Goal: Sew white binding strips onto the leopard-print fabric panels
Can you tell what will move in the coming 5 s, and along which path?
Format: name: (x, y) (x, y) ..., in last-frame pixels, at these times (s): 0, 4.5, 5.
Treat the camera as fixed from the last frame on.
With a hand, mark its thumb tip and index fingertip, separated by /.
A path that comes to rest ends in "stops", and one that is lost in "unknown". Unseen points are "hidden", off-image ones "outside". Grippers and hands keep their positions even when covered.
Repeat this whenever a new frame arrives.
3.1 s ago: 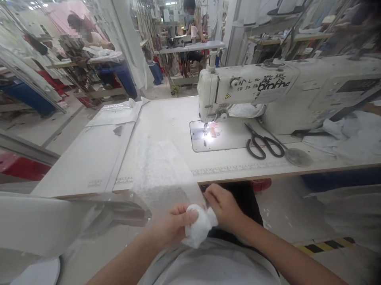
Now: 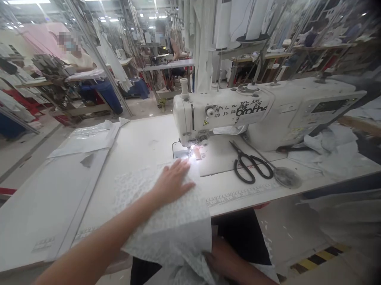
leopard-print fabric panel with white binding: (164, 214) (159, 200) (160, 202)
left hand: (195, 184)/(193, 165) (189, 169)/(193, 160) (190, 175)/(194, 164)

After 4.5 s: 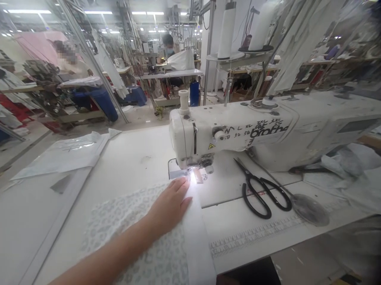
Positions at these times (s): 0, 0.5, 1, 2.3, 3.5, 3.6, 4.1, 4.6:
leopard-print fabric panel with white binding: (149, 249) (150, 252) (153, 254) (159, 235) (147, 223) (147, 215) (150, 207) (153, 216)
left hand: (189, 198)/(194, 185) (191, 207)/(195, 191) (188, 205)/(190, 191) (166, 214)/(166, 195) (186, 201)/(190, 188) (185, 192)/(189, 181) (183, 279)/(190, 238) outside

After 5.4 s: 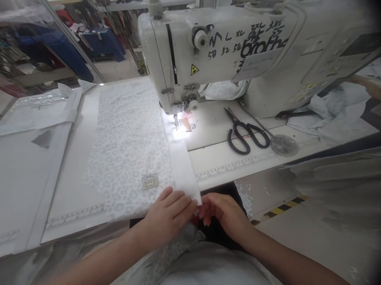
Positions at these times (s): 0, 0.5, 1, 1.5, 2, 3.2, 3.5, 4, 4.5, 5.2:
leopard-print fabric panel with white binding: (136, 150) (135, 151) (130, 141) (129, 124) (128, 112) (122, 103) (120, 104) (104, 124) (81, 159) (92, 139)
left hand: (192, 209)/(198, 205) (187, 201)/(191, 200) (173, 164)/(174, 152) (169, 148)/(173, 142) (167, 135)/(175, 133) (165, 130)/(172, 129) (164, 130)/(170, 126) (146, 140)/(147, 146) unknown
right hand: (208, 196)/(199, 212) (199, 204)/(194, 208) (191, 178)/(188, 186) (183, 145)/(182, 153) (180, 134)/(177, 137) (186, 130)/(185, 136) (186, 129)/(186, 136) (165, 151)/(158, 151) (131, 215)/(133, 172) (182, 149)/(175, 137)

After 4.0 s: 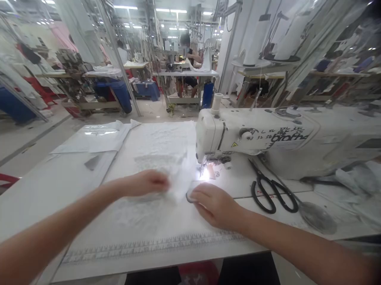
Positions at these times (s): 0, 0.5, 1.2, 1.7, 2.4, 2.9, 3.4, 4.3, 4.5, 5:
leopard-print fabric panel with white binding: (152, 162) (128, 191) (139, 173) (140, 173) (140, 172) (134, 170) (128, 182) (107, 220) (108, 228) (113, 223)
black scissors: hidden hidden hidden hidden hidden (266, 179) (272, 193) (211, 223) (222, 241) (225, 222)
right hand: (198, 198)/(191, 196) (155, 267)/(163, 212) (211, 196)/(204, 182) (209, 194)/(205, 179) (209, 198)/(206, 179) (245, 188)/(247, 184) (277, 200)/(281, 201) (215, 256)/(225, 239) (221, 260)/(241, 263) (232, 249)/(244, 235)

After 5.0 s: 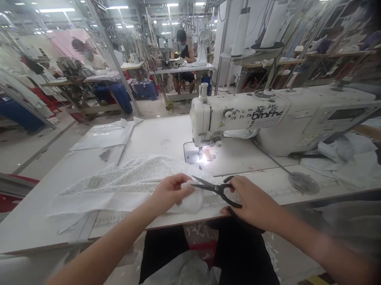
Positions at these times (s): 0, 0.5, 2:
leopard-print fabric panel with white binding: (131, 188) (128, 188) (135, 227)
black scissors: (218, 190) (220, 196) (276, 176)
left hand: (194, 189)/(192, 187) (190, 198)/(193, 191) (216, 267)/(211, 260)
right hand: (223, 207)/(233, 197) (224, 207)/(239, 208) (216, 261)/(219, 250)

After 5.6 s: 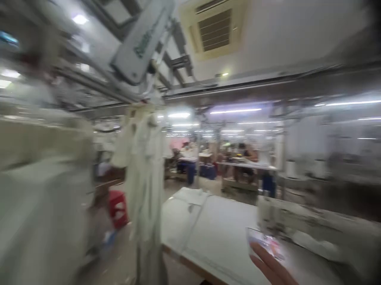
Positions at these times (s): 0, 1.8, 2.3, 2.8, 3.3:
leopard-print fabric panel: hidden (239, 262) outside (210, 240) (202, 247)

